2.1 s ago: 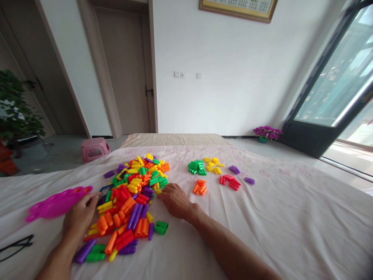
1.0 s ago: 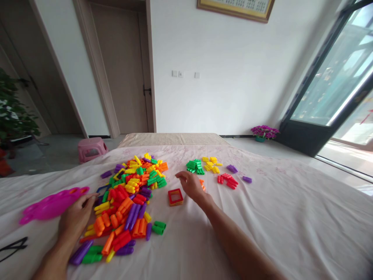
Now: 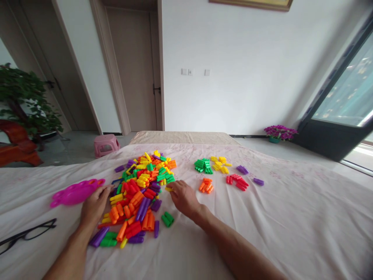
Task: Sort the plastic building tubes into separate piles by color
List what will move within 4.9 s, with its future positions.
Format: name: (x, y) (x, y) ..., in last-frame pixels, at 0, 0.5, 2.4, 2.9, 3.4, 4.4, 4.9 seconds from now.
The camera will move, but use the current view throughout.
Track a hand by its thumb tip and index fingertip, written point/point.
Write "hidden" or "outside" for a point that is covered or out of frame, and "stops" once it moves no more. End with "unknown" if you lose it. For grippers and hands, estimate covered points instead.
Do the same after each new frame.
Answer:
short yellow tube: (169, 189) (226, 166) hidden hidden hidden hidden hidden
green double tube: (167, 219) (167, 219) (211, 170) (208, 169) hidden hidden hidden
orange double tube: (149, 221) (149, 221) (149, 221) (149, 221) (175, 203) (228, 168) (197, 181)
left hand: (111, 188)/(114, 186) (126, 235)/(120, 201) unknown
right hand: (174, 192)/(167, 189) (227, 167)/(228, 161) (214, 169)/(211, 165) (214, 170)/(210, 165) (174, 213)/(174, 200) (223, 169)/(224, 170) (209, 177)/(207, 178)

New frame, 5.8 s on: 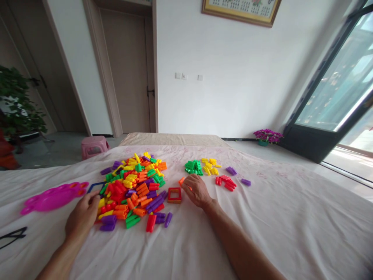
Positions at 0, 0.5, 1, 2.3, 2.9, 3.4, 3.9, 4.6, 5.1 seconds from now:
long purple tube: (157, 205) (155, 206) (153, 202) (224, 167) stops
purple tube piece: hidden hidden hidden (165, 196) (171, 184) (239, 169) (257, 181) (257, 181) hidden
purple single tube: (168, 220) (168, 220) (168, 220) (168, 220) (168, 220) (168, 220) (167, 221) (199, 170) hidden
left hand: (98, 194)/(99, 192) (98, 195)/(99, 192) (142, 204)/(144, 192) (141, 205)/(141, 198) (134, 203)/(138, 195) unknown
right hand: (182, 185)/(182, 190) (157, 211)/(156, 203) (156, 208)/(158, 203) (205, 170)/(201, 166) (171, 187)/(167, 184) (239, 170)/(240, 164) (167, 216)/(167, 211) (200, 173)/(200, 172) (246, 176)/(249, 171)

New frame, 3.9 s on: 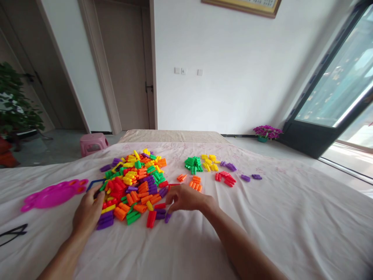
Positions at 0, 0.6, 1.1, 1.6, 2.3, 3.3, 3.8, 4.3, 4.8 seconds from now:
purple single tube: (168, 217) (199, 167) hidden hidden hidden hidden hidden hidden hidden
purple tube piece: (163, 191) (163, 191) (163, 191) (163, 191) (163, 191) (163, 191) (163, 191) (167, 201) (211, 164)
right hand: (168, 212)/(167, 207) (200, 169)/(200, 169) (246, 172)/(249, 167) unknown

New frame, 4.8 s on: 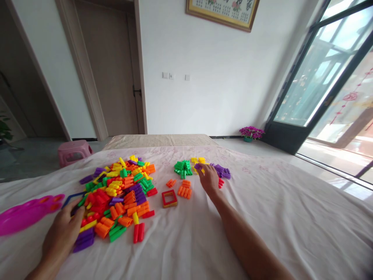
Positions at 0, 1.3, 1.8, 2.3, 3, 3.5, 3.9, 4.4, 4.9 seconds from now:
purple double tube: (140, 199) (139, 197) (183, 165) (212, 165) hidden hidden hidden hidden hidden
purple multi-tube block: (138, 191) (138, 191) (138, 191) (138, 191) (132, 190) (176, 168) (214, 164) hidden hidden
right hand: (198, 169)/(197, 166) (139, 207)/(138, 195) (182, 167)/(180, 165) (216, 165)/(215, 160) (137, 195)/(130, 186) (177, 173)/(176, 164) (215, 167)/(218, 161) (174, 178)/(170, 176) (152, 201)/(153, 199)

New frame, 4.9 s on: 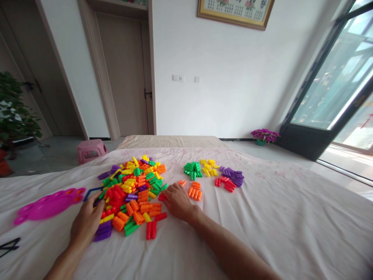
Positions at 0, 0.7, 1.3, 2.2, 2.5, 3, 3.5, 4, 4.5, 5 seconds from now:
red double tube: (163, 197) (210, 177) (228, 194) stops
red single tube: (160, 217) (160, 217) (160, 217) (167, 201) hidden hidden hidden hidden hidden hidden
red double tube: (151, 230) (151, 230) (151, 230) (151, 230) (151, 230) (151, 230) (149, 234) (187, 185) (196, 186) (205, 186)
right hand: (163, 200)/(164, 199) (213, 172)/(212, 176) (220, 178)/(220, 176) (166, 204)/(168, 202) (197, 180)/(196, 183) (192, 187)/(187, 187) (148, 242)/(147, 234) (188, 186)/(189, 190) (200, 179)/(197, 181) (150, 219)/(150, 207)

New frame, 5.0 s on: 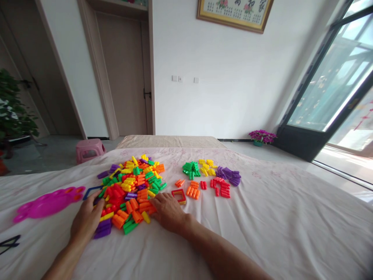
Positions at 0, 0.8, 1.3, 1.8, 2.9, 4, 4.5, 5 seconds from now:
orange multi-tube block: (152, 208) (162, 200) (187, 186) (187, 186) hidden hidden hidden hidden
orange double tube: hidden (147, 207) (147, 207) (147, 207) (147, 206) (193, 183) (193, 183) hidden
orange tube block: hidden (142, 196) (142, 196) (142, 196) (142, 196) (142, 198) (167, 184) (187, 173)
right hand: (150, 217)/(150, 205) (164, 205)/(158, 194) (194, 180)/(190, 175) (205, 180)/(201, 179) (144, 211)/(151, 205) (142, 207)/(139, 193) (146, 203)/(147, 198) (190, 174)/(188, 170)

